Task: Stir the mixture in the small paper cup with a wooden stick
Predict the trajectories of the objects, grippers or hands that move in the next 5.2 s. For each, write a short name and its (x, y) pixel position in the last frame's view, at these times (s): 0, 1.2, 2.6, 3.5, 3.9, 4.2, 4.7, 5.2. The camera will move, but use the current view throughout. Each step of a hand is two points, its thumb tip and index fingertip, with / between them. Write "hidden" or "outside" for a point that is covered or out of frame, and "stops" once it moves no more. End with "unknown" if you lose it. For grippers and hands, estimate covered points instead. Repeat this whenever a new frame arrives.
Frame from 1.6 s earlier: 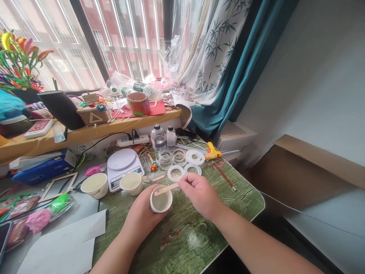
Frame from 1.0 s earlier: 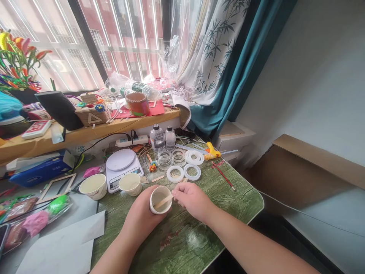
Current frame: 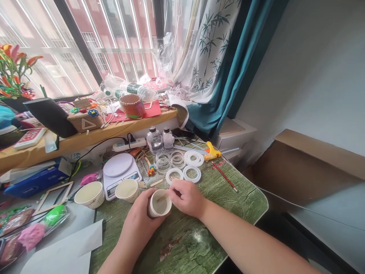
wooden stir stick: (164, 196) (164, 195) (167, 190) (167, 189) (167, 201) (165, 190) (165, 203) (163, 194)
right hand: (169, 193)/(173, 199) (171, 183)/(173, 190) (175, 188)/(176, 194) (177, 179)/(177, 187) (169, 193)/(175, 200) (173, 179)/(178, 187) (168, 194)/(174, 201) (166, 193)/(174, 200)

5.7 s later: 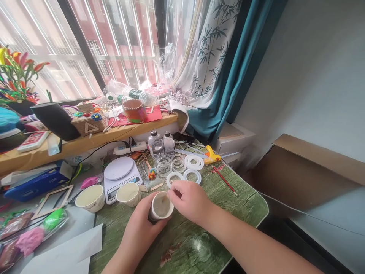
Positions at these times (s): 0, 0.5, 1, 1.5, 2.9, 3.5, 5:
wooden stir stick: (166, 196) (162, 210) (163, 206) (170, 204) (165, 200) (168, 198) (164, 201)
right hand: (170, 196)/(177, 202) (166, 204)/(175, 212) (170, 202)/(177, 209) (171, 201)/(179, 209) (172, 201)/(180, 207) (172, 199)/(178, 206) (169, 199)/(175, 205)

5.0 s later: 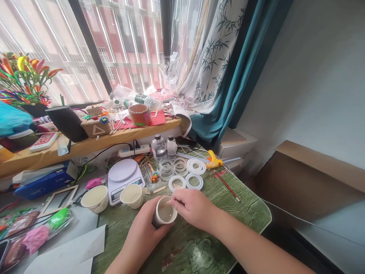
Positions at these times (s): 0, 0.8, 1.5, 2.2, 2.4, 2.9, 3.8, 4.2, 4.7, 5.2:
wooden stir stick: (168, 203) (171, 200) (172, 211) (170, 201) (169, 207) (172, 207) (170, 210) (172, 213) (171, 205) (172, 206)
right hand: (173, 202)/(179, 208) (176, 203)/(185, 209) (175, 206)/(183, 213) (174, 204)/(181, 211) (174, 208)/(183, 215) stops

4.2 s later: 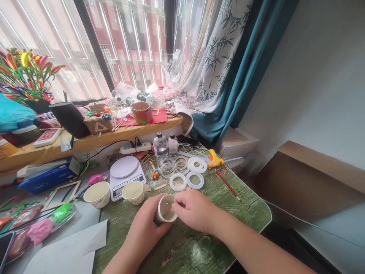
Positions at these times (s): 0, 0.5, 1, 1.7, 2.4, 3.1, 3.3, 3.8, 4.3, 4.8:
wooden stir stick: (172, 209) (171, 202) (173, 203) (173, 207) (171, 206) (170, 204) (170, 203) (172, 202) (169, 201) (169, 207)

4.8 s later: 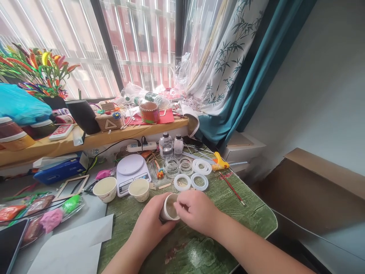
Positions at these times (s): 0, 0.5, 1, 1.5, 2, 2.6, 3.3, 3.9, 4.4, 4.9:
wooden stir stick: (175, 205) (172, 203) (172, 206) (173, 212) (175, 210) (176, 196) (173, 200) (174, 211) (173, 203) (172, 211)
left hand: (172, 219)/(174, 197) (172, 219)/(174, 197) (170, 218)/(173, 195) (173, 218)/(174, 196) (173, 219)/(174, 196) (173, 220)/(174, 196) (175, 220)/(177, 203) (178, 220)/(175, 203) stops

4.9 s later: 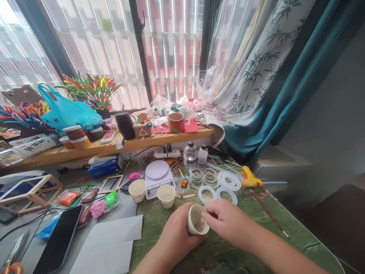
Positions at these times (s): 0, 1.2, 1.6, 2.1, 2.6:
wooden stir stick: (201, 221) (202, 223) (204, 207) (205, 212) (202, 211)
left hand: (202, 236)/(201, 216) (199, 230)/(200, 207) (205, 230)/(204, 210) (208, 233)/(206, 213) (205, 228)/(203, 210)
right hand: (204, 212)/(215, 222) (205, 219)/(217, 228) (210, 211)/(223, 222) (211, 205)/(223, 218) (209, 208)/(221, 220)

